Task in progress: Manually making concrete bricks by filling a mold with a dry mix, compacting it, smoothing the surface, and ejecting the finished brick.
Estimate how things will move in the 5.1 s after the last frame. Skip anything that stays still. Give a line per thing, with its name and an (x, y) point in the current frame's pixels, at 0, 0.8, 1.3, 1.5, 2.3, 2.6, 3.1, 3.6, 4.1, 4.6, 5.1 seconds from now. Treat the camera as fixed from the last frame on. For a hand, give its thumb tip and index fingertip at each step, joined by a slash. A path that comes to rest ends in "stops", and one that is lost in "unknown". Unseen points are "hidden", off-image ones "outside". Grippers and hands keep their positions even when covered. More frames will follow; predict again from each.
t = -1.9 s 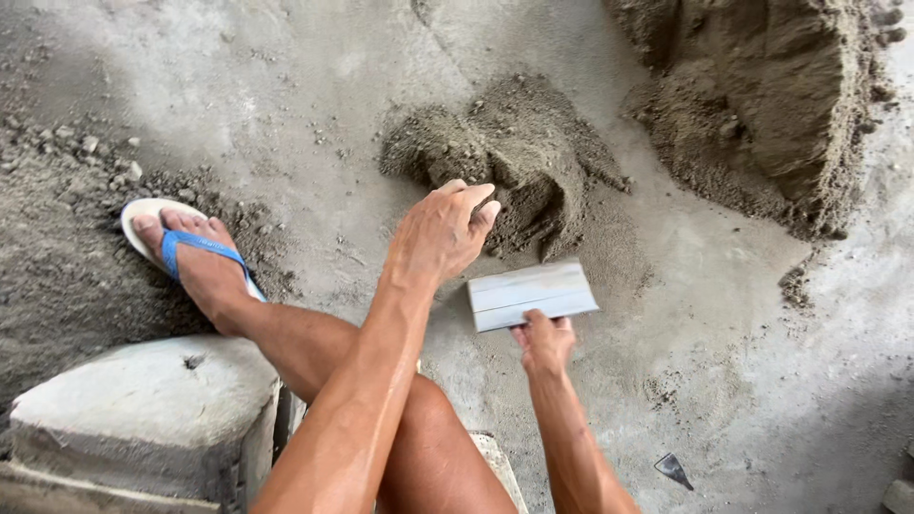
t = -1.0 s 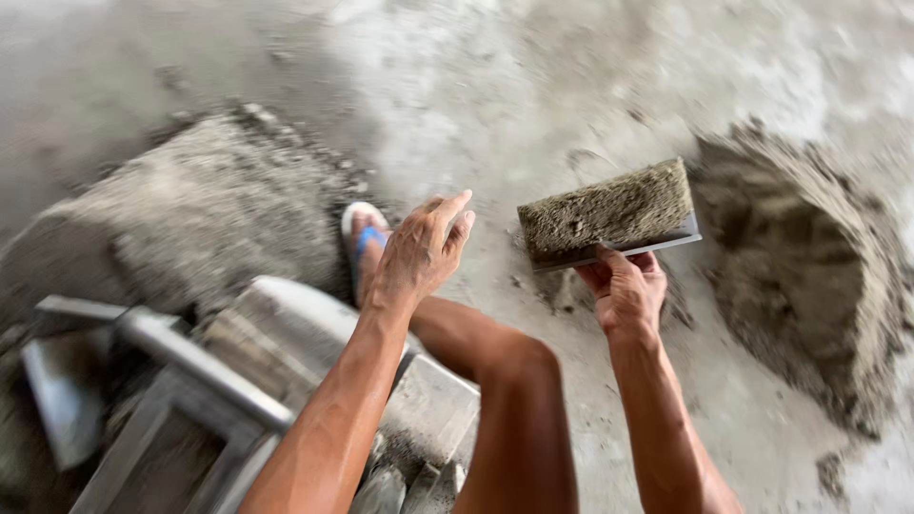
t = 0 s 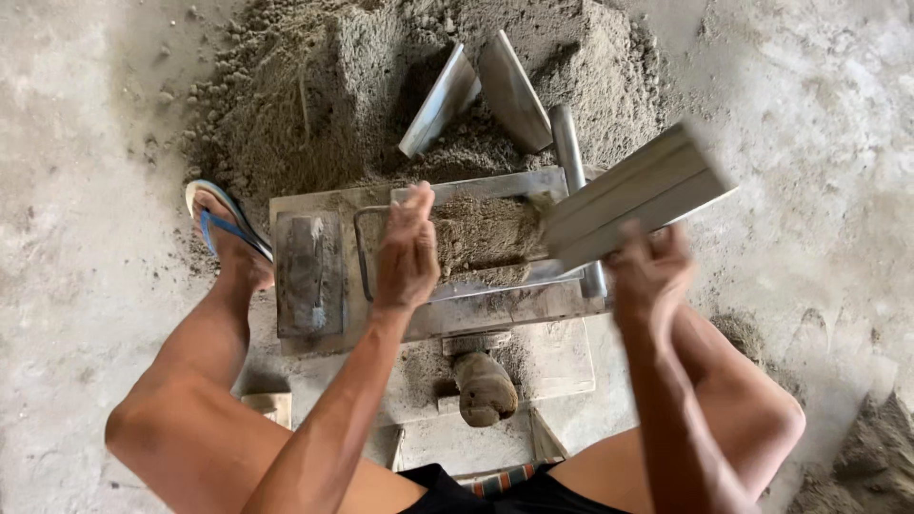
flat metal scraper plate: (636, 197) (741, 446) (745, 433) outside (637, 221) (422, 246) (586, 191) (500, 178) (525, 197) (531, 216) (620, 180)
left hand: (425, 229)/(432, 196) (890, 412)/(864, 395) (879, 368)/(842, 355) outside/(898, 300) (343, 206)/(361, 176) (355, 220)/(367, 187) (436, 222)/(426, 188) (426, 225)/(423, 187) (330, 243)/(335, 195) (433, 232)/(431, 192) (433, 226)/(438, 185)
right hand: (628, 237)/(652, 213) (712, 445)/(703, 450) (721, 436)/(711, 455) (860, 429)/(870, 439) (626, 249)/(653, 230) (452, 249)/(477, 205) (588, 200)/(604, 199) (510, 195)/(529, 199) (524, 215)/(552, 209) (535, 235)/(568, 206) (612, 206)/(636, 195)

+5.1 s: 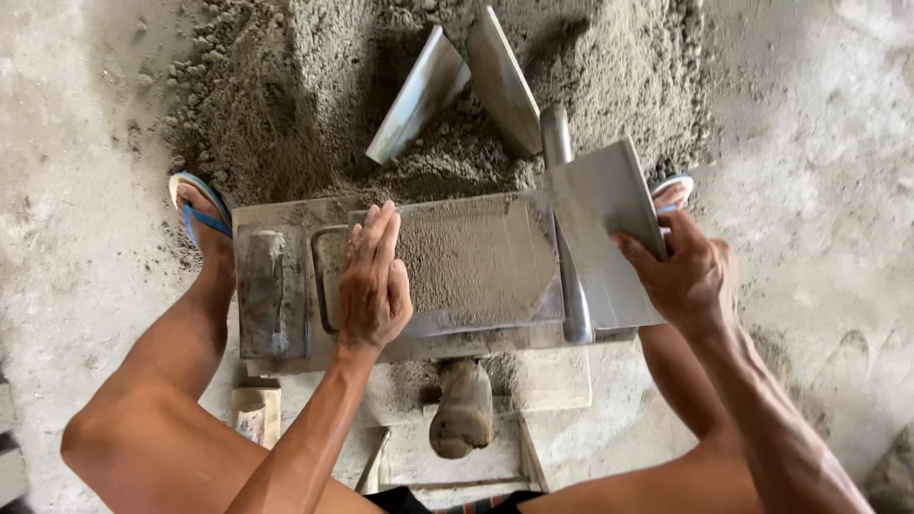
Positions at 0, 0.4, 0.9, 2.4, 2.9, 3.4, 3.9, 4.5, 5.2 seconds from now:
flat metal scraper plate: (604, 233) (564, 207) (579, 238) (900, 450) (868, 467) (842, 480) stops
rectangular metal press lid: (273, 291) (273, 291) (273, 291) (273, 291) (273, 291) (273, 291) (281, 277) (468, 265) (468, 260)
left hand: (396, 266)/(402, 219) (394, 268)/(400, 222) (387, 269)/(391, 223) (863, 437)/(894, 414) (816, 388)/(823, 364) (487, 278)/(491, 256) (300, 274)/(259, 284) (486, 305)/(466, 256) (504, 298)/(489, 247)
right hand: (608, 240)/(639, 226) (576, 223)/(602, 213) (569, 255)/(592, 238) outside outside (538, 309)/(516, 285) (489, 301)/(488, 279) (614, 280)/(602, 285) (603, 294)/(600, 287)

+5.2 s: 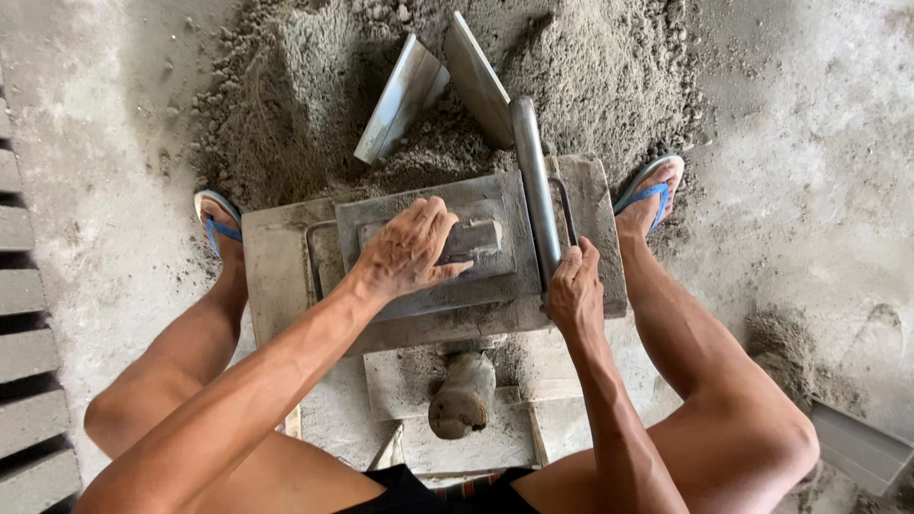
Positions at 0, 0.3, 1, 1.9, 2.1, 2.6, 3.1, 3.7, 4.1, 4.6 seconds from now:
rectangular metal press lid: (440, 243) (439, 241) (411, 270) (418, 263) (417, 260) (423, 266) (429, 263) (426, 253) (431, 258) (441, 257)
steel pipe: (538, 204) (554, 301) (452, 293) (444, 244) (454, 309) (460, 300) (453, 316) (458, 308) (458, 326) (596, 258)
left hand: (471, 273)/(454, 227) (476, 270)/(457, 212) (410, 309)/(382, 229) (413, 309)/(387, 231) (415, 311)/(389, 233) (414, 312)/(390, 235) (413, 313)/(389, 235) (416, 312)/(390, 233) (413, 309)/(388, 233) (320, 228)/(327, 238)
right hand: (572, 267)/(574, 262) (578, 281)/(588, 265) (414, 247)/(424, 272) (423, 248)/(427, 256) (427, 275)/(443, 292) (430, 267)/(443, 298) (435, 282)/(442, 305) (430, 287)/(448, 312) (436, 287)/(444, 321) (558, 226)/(587, 247)

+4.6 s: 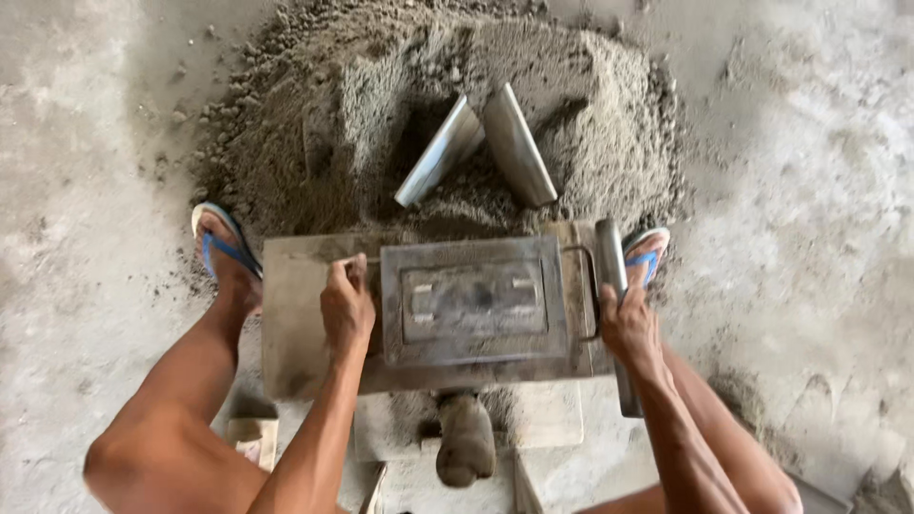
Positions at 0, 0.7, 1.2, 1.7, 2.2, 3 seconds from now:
metal brick mold with handles: (473, 301) (474, 357) (469, 252) (495, 489) (480, 421) (494, 452)
rectangular metal press lid: (473, 300) (474, 357) (467, 252) (493, 497) outside (491, 444)
steel pipe: (620, 317) (603, 301) stops
left hand: (361, 261)/(359, 268) (363, 314)/(359, 320) (386, 185)/(371, 192) (380, 435)/(376, 460) (395, 404)/(397, 422) outside/(499, 483)
right hand: (592, 285)/(610, 306) (573, 285)/(567, 287) (584, 250)/(573, 254) (621, 424)/(606, 432) (578, 412)/(577, 417) outside/(551, 508)

